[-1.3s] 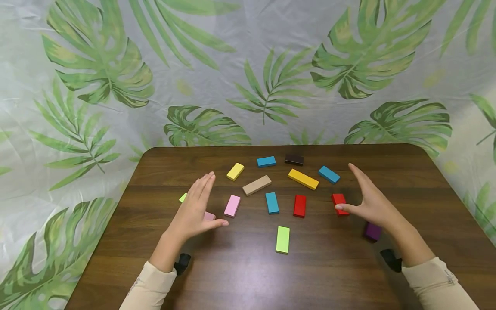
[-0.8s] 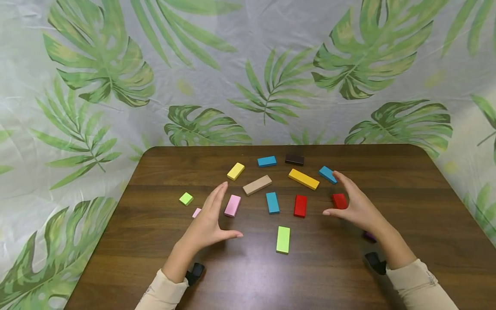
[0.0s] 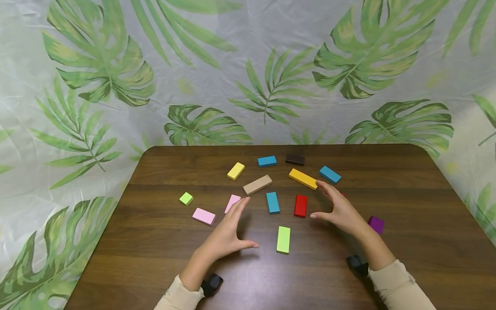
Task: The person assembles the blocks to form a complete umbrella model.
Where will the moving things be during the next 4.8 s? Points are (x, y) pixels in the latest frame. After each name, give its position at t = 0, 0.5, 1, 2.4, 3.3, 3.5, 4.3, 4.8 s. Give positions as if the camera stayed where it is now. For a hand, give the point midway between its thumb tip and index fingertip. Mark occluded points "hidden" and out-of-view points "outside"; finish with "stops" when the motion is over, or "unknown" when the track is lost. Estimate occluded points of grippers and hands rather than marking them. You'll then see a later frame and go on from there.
red rectangular block: (301, 206) (301, 206) (301, 206) (296, 206) (291, 209) (291, 209) (286, 214) (286, 214)
left hand: (257, 221) (267, 227) (274, 233) (287, 236) stops
right hand: (316, 197) (310, 201) (307, 203) (300, 203) (296, 205) (296, 206) (290, 211) (290, 212)

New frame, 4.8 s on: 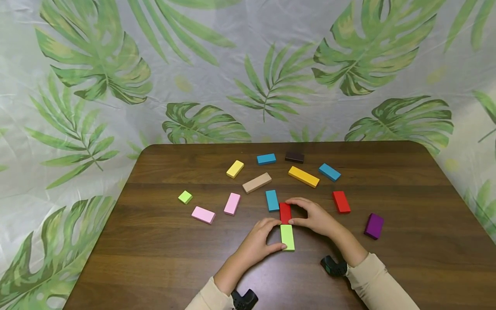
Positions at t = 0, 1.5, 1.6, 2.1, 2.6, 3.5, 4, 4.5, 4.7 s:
right hand: (289, 211) (290, 217) (290, 218) (291, 219) (291, 214) (292, 214) (292, 220) (292, 224) (292, 224)

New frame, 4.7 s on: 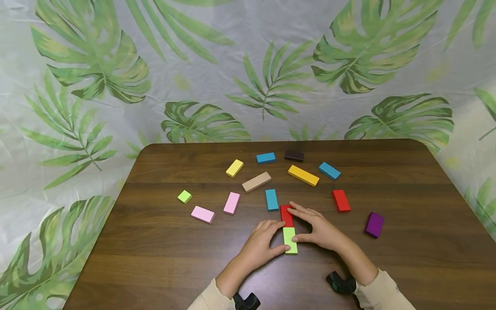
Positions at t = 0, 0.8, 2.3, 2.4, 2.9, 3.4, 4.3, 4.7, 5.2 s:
blue rectangular block: (272, 200) (272, 200) (272, 199) (272, 199) (271, 197) (274, 192) (282, 194) stops
left hand: (290, 233) (290, 232) (272, 197) (272, 198) (272, 195) (276, 191) (282, 191) stops

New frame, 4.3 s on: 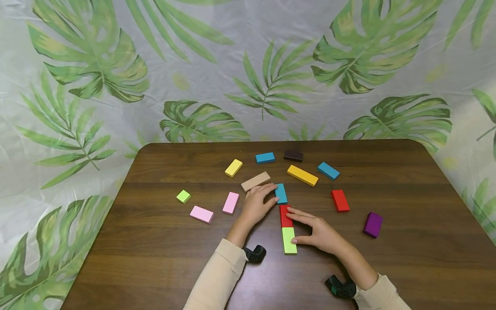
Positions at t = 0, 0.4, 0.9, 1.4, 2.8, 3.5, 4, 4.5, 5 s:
left hand: (281, 191) (283, 192) (284, 193) (285, 193) (286, 200) unknown

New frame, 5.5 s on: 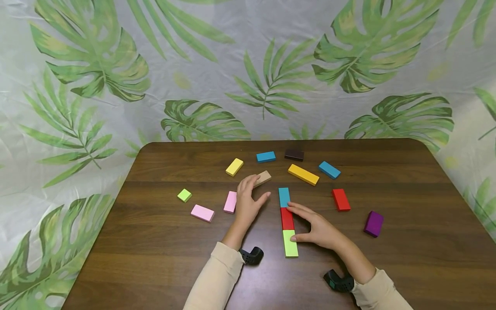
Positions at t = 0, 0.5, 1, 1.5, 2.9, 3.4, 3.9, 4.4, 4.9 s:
long tan wooden block: (259, 179) (259, 179) (257, 180) (264, 179) (268, 184) (268, 184) (269, 184) (273, 183) (273, 183)
left hand: (268, 184) (259, 181) (258, 182) (263, 179) (269, 183) (268, 183) (268, 183) (269, 183) (279, 188)

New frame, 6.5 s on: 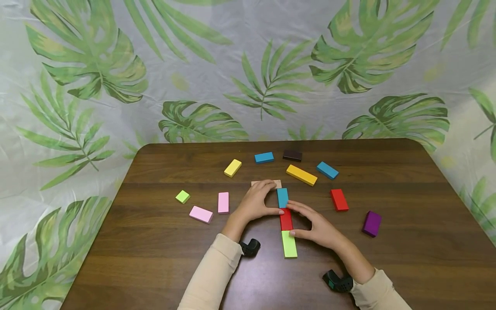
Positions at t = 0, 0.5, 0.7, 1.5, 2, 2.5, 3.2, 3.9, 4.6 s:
right hand: (290, 217) (297, 203) (301, 195) (306, 176) (307, 176) (309, 175) (309, 177) (306, 180) (304, 181)

